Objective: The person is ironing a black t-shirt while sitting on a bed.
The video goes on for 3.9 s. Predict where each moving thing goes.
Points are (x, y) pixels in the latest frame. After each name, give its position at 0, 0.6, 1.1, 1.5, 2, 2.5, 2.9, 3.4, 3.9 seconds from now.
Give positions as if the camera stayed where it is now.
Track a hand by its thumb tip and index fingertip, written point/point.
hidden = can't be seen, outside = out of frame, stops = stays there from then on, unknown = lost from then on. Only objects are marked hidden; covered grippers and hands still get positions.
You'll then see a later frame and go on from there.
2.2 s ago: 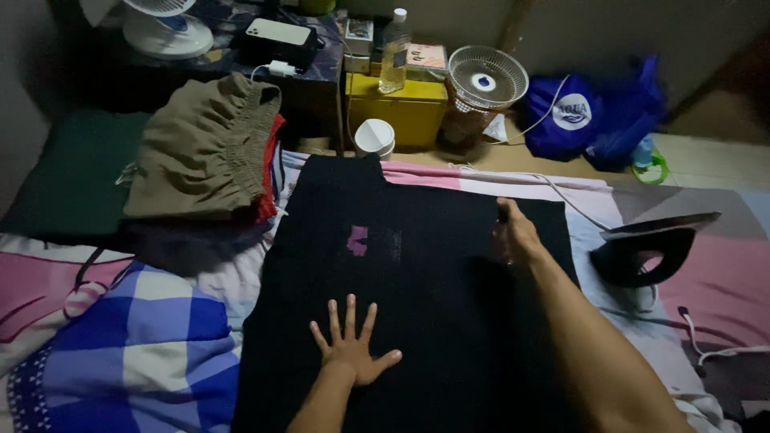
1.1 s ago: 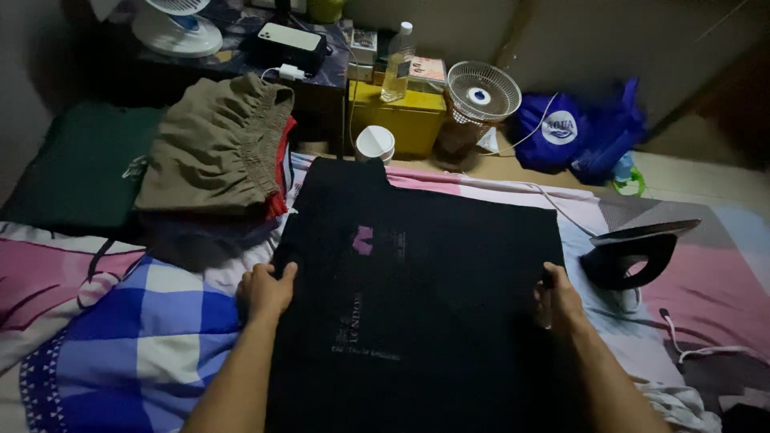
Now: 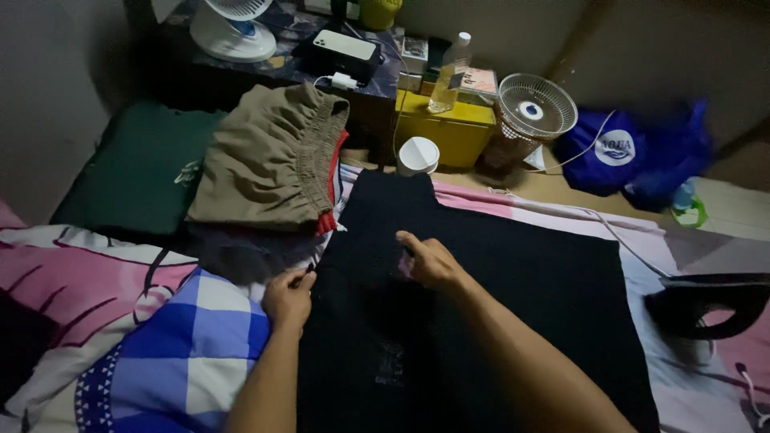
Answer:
black clothes iron: (712, 304) (712, 304) (712, 304) (712, 304) (712, 304) (712, 304) (712, 304) (712, 304) (694, 269)
small clear spray bottle: (408, 260) (430, 220) (489, 246) (437, 319) (568, 346) (653, 372) (616, 316) (647, 364) hidden
left hand: (313, 273)/(305, 271) (319, 279)/(304, 269) (310, 277)/(301, 274) (329, 313)/(306, 303) (313, 322)/(289, 317) (383, 313)/(359, 287) (464, 371)/(448, 328) (473, 354)/(465, 320) (463, 346)/(458, 316)
right hand: (404, 232)/(410, 264) (424, 200)/(430, 229) (482, 235)/(488, 244) (419, 289)/(433, 323) (545, 315)/(557, 346) (646, 334)/(640, 366) (595, 283)/(594, 306) (610, 342)/(634, 368) (680, 289)/(696, 285)

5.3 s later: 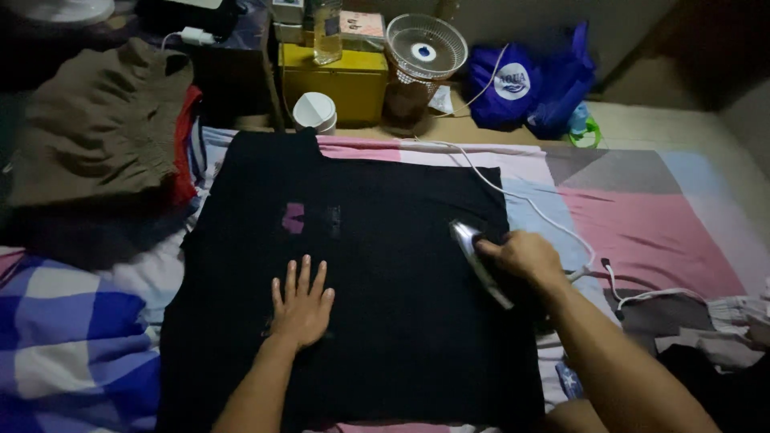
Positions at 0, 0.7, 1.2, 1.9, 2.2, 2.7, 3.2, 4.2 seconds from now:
black clothes iron: (499, 267) (509, 264) (494, 200) (507, 179) (440, 197) (431, 163) (351, 156) (259, 169)
left hand: (331, 285)/(321, 253) (334, 284)/(321, 252) (337, 288)/(324, 252) (338, 290)/(325, 255) (336, 290)/(323, 254) (335, 286)/(319, 254) (336, 288)/(317, 254) (239, 243)/(236, 225)
right hand: (476, 249)/(504, 255) (487, 242)/(516, 256) (474, 189)/(501, 195) (483, 171)/(509, 176) (435, 190)/(459, 189) (410, 158)/(435, 160) (334, 167)/(358, 159) (244, 181)/(276, 170)

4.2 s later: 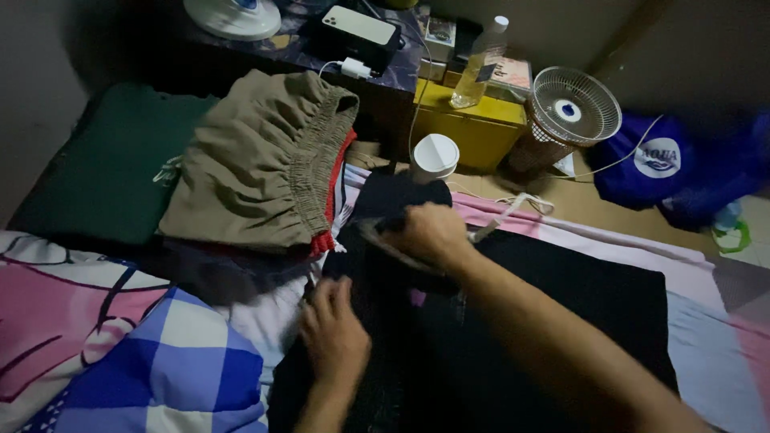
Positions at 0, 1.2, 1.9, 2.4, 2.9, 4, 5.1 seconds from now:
black clothes iron: (411, 244) (408, 235) (499, 290) (412, 338) (557, 342) outside (659, 376)
left hand: (359, 311)/(358, 288) (303, 279)/(296, 291) (305, 278)/(294, 288) (302, 277)/(291, 293) (301, 274)/(291, 284) (318, 375)/(295, 360) (418, 363)/(410, 323)
right hand: (383, 247)/(413, 235) (380, 231)/(408, 227) (478, 279)/(505, 279) (387, 341)/(417, 338) (539, 329)/(566, 329) outside/(402, 421) (633, 347)/(666, 361)

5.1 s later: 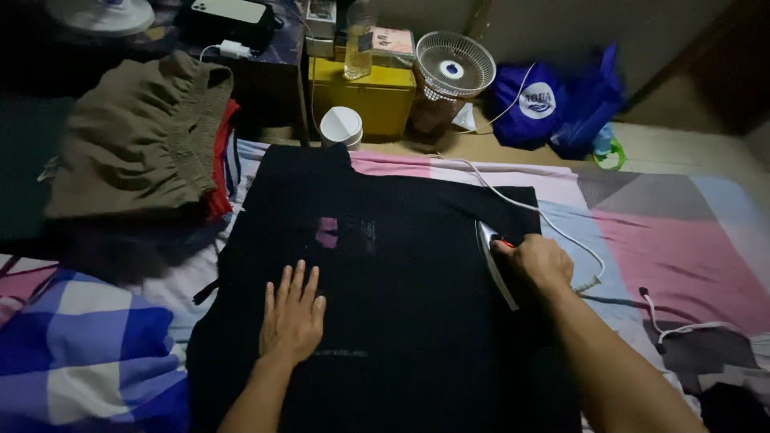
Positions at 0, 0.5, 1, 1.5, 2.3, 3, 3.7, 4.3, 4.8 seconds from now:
black t-shirt: (385, 298) (385, 298) (385, 298) (385, 298) (385, 298) (385, 298) (385, 298) (388, 286) (391, 323)
black clothes iron: (511, 265) (489, 302) (461, 296) (523, 225) (357, 201) (515, 233) (542, 225) (566, 263) (612, 281)
left hand: (320, 297)/(312, 267) (301, 303)/(285, 272) (277, 275)/(242, 274) (259, 275)/(252, 282) (250, 278)/(247, 285) (250, 281)/(245, 288) (252, 276)/(245, 286) (235, 241)/(224, 251) (249, 321)/(247, 332)
right hand: (489, 246)/(518, 254) (480, 294)/(500, 290) (454, 282)/(472, 277) (503, 206)/(530, 218) (337, 197)/(368, 190) (500, 217)/(525, 228) (523, 209)/(547, 217) (544, 244)/(569, 254) (513, 277)/(549, 271)

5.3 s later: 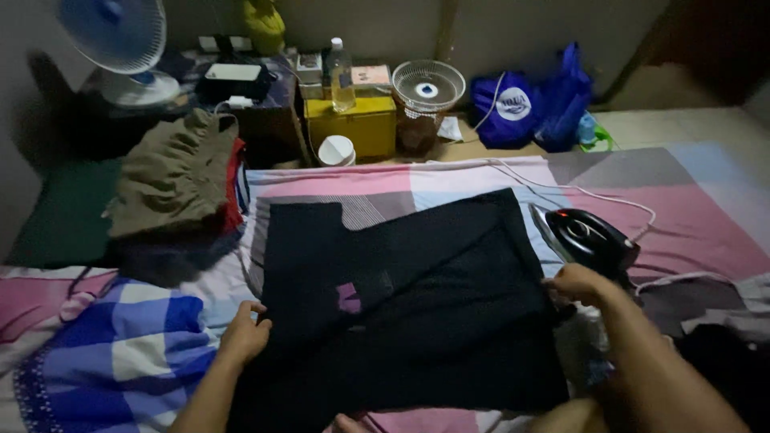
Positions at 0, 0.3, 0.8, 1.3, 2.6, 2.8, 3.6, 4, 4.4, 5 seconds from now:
small clear spray bottle: (577, 312) (573, 306) (553, 295) (377, 264) (363, 253) (370, 251) (326, 234) (303, 253) (368, 262) (445, 257)
left hand: (270, 320)/(257, 308) (278, 316)/(249, 305) (285, 316)/(254, 310) (280, 314)/(281, 317) (265, 311)/(273, 321) (266, 313)/(275, 319) (264, 310)/(279, 317) (265, 310)/(276, 319) (264, 312)/(271, 319) (271, 312)/(278, 319)
right hand: (546, 286)/(557, 293) (572, 321)/(572, 305) (543, 297)/(544, 287) (377, 246)/(363, 249) (352, 230)/(355, 240) (358, 243)/(362, 231) (315, 205)/(318, 231) (292, 231)/(297, 250) (355, 248)/(364, 271) (439, 235)/(436, 239)

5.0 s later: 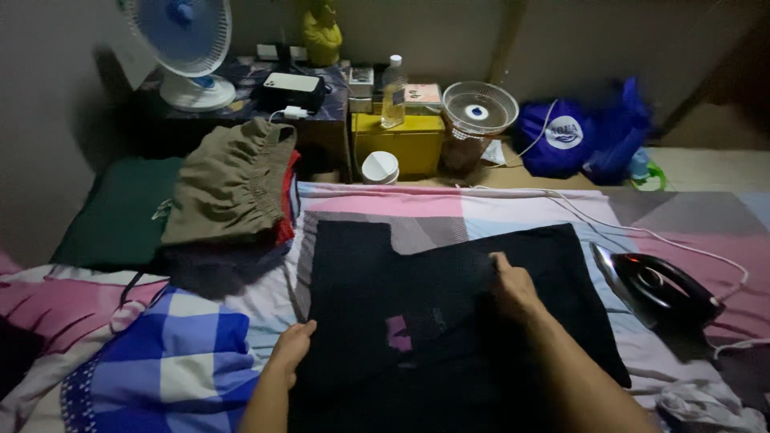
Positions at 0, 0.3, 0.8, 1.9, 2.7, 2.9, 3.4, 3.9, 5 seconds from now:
black clothes iron: (658, 289) (658, 289) (638, 283) (460, 276) (385, 281) (378, 327) (371, 333) (362, 319) (422, 258)
small clear spray bottle: (497, 281) (517, 297) hidden hidden hidden hidden hidden hidden hidden
left hand: (313, 323)/(318, 330) (309, 321)/(315, 329) (311, 320)/(317, 330) (304, 325)/(313, 331) (306, 325)/(309, 331) (302, 320)/(305, 331) (325, 280)/(315, 275) (323, 271)/(318, 270) (322, 297)/(319, 308)
right hand: (495, 258)/(488, 262) (516, 274)/(517, 285) (632, 273)/(655, 279) (437, 268)/(457, 260) (348, 280)/(378, 268) (345, 320)/(375, 302) (341, 333)/(361, 313) (330, 324)/(356, 309) (388, 249)/(423, 252)

